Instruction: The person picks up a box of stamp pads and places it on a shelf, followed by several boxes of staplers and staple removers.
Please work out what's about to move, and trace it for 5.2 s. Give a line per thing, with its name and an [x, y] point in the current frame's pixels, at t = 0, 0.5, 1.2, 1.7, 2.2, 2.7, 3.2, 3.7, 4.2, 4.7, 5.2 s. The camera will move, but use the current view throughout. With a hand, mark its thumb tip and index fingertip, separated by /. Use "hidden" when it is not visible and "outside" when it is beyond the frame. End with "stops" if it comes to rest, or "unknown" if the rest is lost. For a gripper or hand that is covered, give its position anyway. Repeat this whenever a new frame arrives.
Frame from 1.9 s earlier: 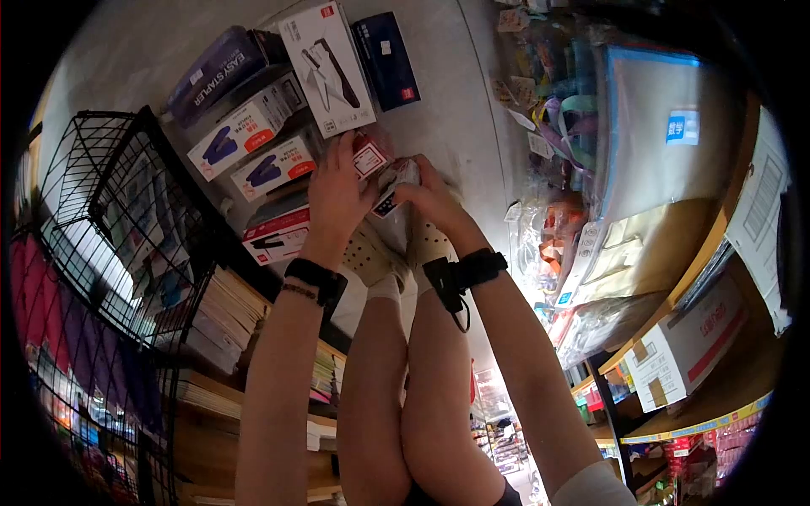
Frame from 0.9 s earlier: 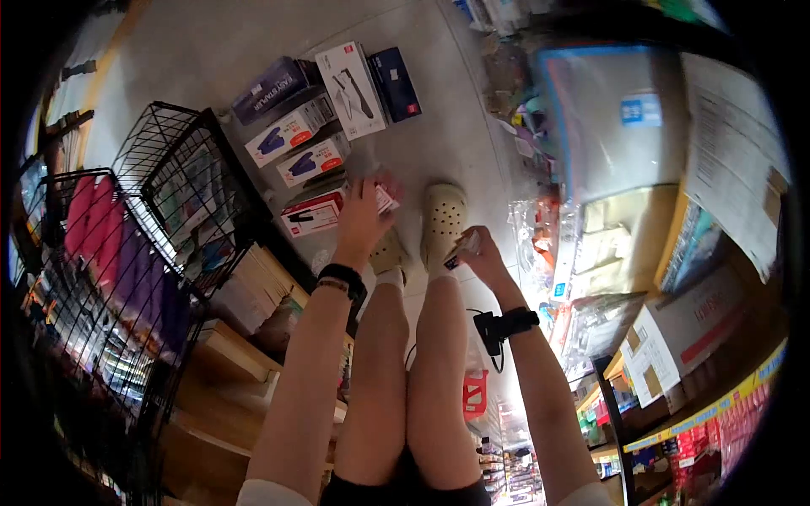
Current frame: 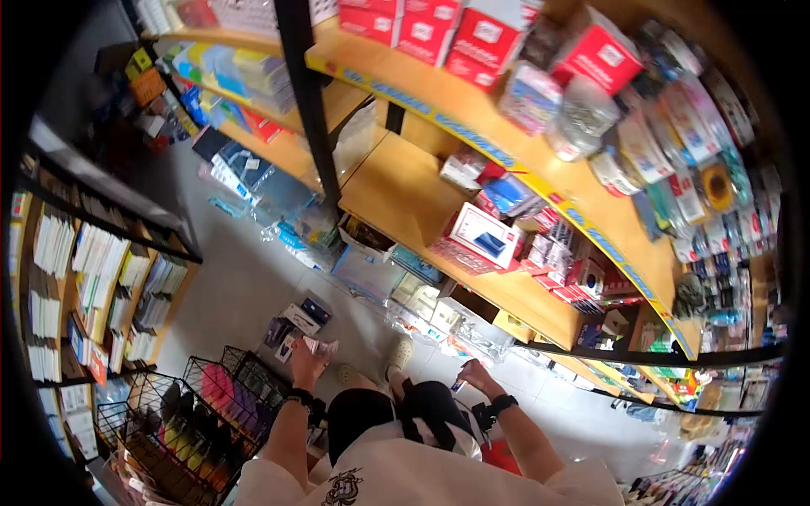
small red and white wrapped box pack: [320, 349] [398, 218] hidden hidden hidden hidden hidden hidden hidden hidden hidden
small white staple remover box: [461, 379] [469, 394] [403, 437] [415, 433] [427, 436] [462, 317] [373, 230] [381, 277] [537, 266] [536, 252] [511, 246]
left hand: [325, 348]/[302, 334] [403, 228]/[393, 200] [461, 192]/[453, 183] [470, 168]/[463, 175] [460, 163]/[458, 174] [404, 251]/[412, 242] [360, 224]/[369, 221] [371, 257]/[379, 257] [331, 273]/[330, 270] [380, 359]/[370, 351] [376, 371]/[368, 363]
right hand: [456, 377]/[463, 367] [468, 388]/[471, 387] [402, 431]/[409, 435] [421, 432]/[426, 435] [433, 433]/[438, 435] [477, 313]/[478, 309] [416, 235]/[392, 238] [404, 269]/[398, 263] [556, 273]/[549, 268] [553, 259]/[543, 251] [525, 255]/[516, 245]

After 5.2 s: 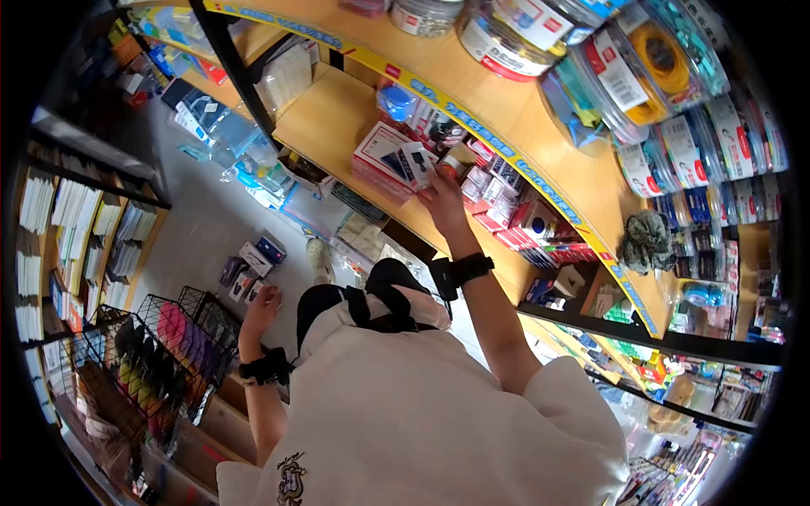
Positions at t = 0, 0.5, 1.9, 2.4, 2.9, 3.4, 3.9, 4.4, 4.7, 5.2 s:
small white staple remover box: [419, 164] [422, 174] [417, 186] [341, 257] [287, 305] [240, 357] [237, 352] [307, 266] [322, 178] [403, 127]
left hand: [279, 295]/[276, 288] [281, 287]/[282, 282] [304, 244]/[302, 234] [304, 391]/[303, 387] [275, 385]/[268, 377] [249, 368]/[236, 347] [238, 371]/[232, 352] [248, 386]/[248, 382] [242, 368]/[248, 366] [248, 363]/[252, 361]
right hand: [433, 174]/[428, 165] [441, 182]/[433, 175] [435, 189]/[431, 181] [348, 251]/[346, 241] [287, 306]/[288, 283] [231, 354]/[234, 335] [236, 351]/[237, 335] [314, 275]/[319, 251] [338, 178]/[341, 170] [404, 123]/[408, 119]

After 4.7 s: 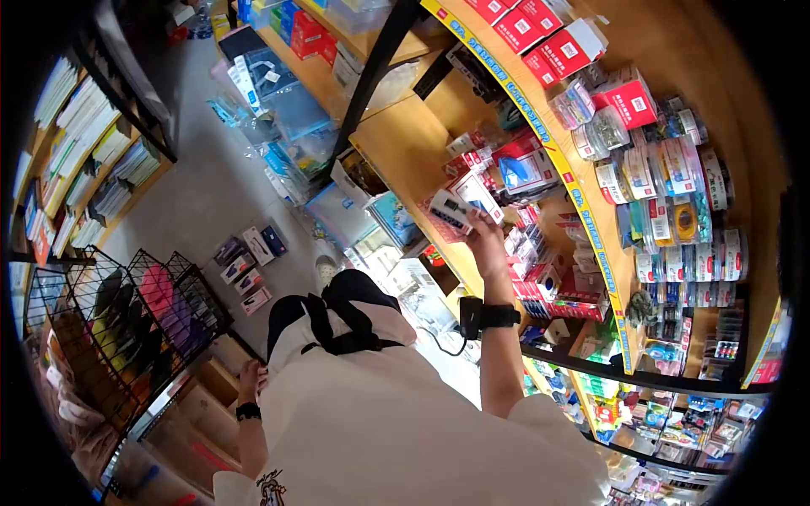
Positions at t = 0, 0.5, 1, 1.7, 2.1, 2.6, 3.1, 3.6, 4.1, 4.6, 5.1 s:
small white staple remover box: [452, 211] [492, 184] [488, 179] hidden hidden hidden hidden hidden hidden hidden hidden
left hand: [255, 362]/[258, 360] [260, 357]/[262, 355] [263, 356]/[267, 355] [268, 349]/[269, 349] [269, 344]/[270, 344] [271, 346]/[271, 345] [276, 346]/[276, 345] [270, 344]/[271, 342] [257, 318]/[256, 313] [271, 269]/[270, 271] [251, 275]/[250, 272]
right hand: [472, 218]/[469, 211] [495, 182]/[496, 179] [491, 194]/[491, 184] [494, 177]/[487, 172] [493, 174]/[483, 170] [492, 175]/[482, 173] [482, 182]/[483, 184] [491, 211]/[502, 204] [495, 252]/[502, 250] [445, 238]/[434, 233] [432, 208]/[433, 204]

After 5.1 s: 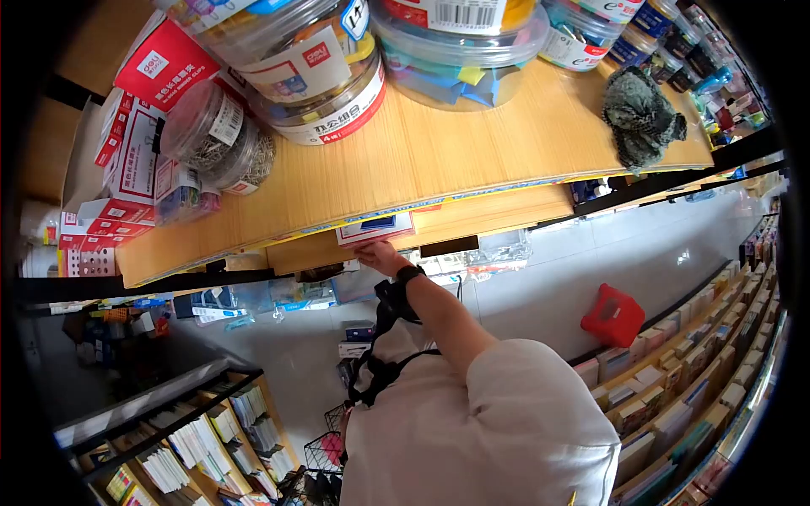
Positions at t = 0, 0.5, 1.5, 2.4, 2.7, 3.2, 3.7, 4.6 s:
left hand: [352, 406]/[351, 402] [360, 411]/[358, 406] [342, 403]/[342, 397] [394, 424]/[386, 419] [379, 430]/[381, 427] [392, 423]/[396, 418] [419, 442]/[430, 436] [427, 451]/[425, 447]
right hand: [362, 247]/[359, 244] [377, 241]/[370, 240] [392, 224]/[401, 209] [344, 254]/[341, 238] [341, 248]/[340, 235] [379, 290]/[385, 287] [303, 455]/[304, 454] outside

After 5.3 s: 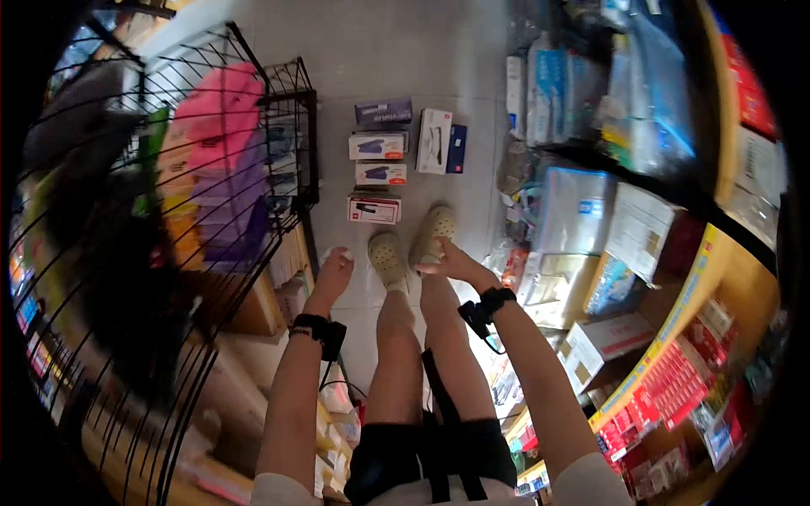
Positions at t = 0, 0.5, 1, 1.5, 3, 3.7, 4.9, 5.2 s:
red and white stapler box: [373, 210] [373, 215] [369, 215] [369, 228] [680, 478] hidden hidden hidden
stack of grey-blue stapler boxes: [375, 194] [374, 195] [371, 194] [371, 201] [700, 458] hidden hidden hidden
left hand: [340, 268]/[335, 254] [341, 198]/[350, 202] [342, 192]/[353, 197] [344, 206]/[355, 205] [659, 376]/[650, 370] [756, 267]/[749, 270] unknown
right hand: [420, 273]/[435, 242] [405, 191]/[391, 195] [396, 187]/[385, 191] [393, 197]/[384, 201] [677, 401]/[666, 394] [737, 315]/[732, 299] [750, 345]/[747, 325] unknown

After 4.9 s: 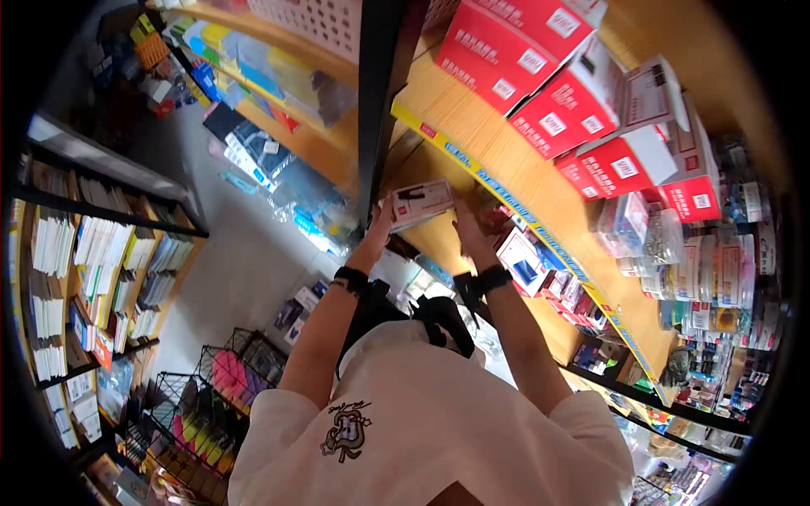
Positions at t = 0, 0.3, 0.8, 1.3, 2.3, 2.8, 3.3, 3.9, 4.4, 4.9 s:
red and white stapler box: [420, 201] [430, 206] [528, 283] [498, 251] [511, 222] [506, 221] [502, 243] [450, 242] [441, 241] [458, 233]
stack of grey-blue stapler boxes: [424, 219] [434, 228] [525, 304] [498, 272] [518, 239] [493, 237] [475, 209] [424, 203] [422, 197] [425, 206]
left hand: [387, 196]/[391, 200] [383, 215]/[386, 211] [353, 262]/[350, 250] [396, 246]/[391, 205] [407, 229]/[395, 202] [409, 248]/[402, 212] [407, 244]/[392, 201] [399, 239]/[385, 213] [404, 235]/[395, 221] [388, 250]/[386, 220]
right hand: [454, 205]/[453, 192] [450, 299]/[448, 270] [674, 313]/[696, 207] [643, 415]/[672, 287] [436, 221]/[434, 222] [429, 216]/[421, 214] [455, 253]/[445, 248] [428, 273]/[430, 260] [429, 278]/[432, 262] [441, 244]/[441, 242]

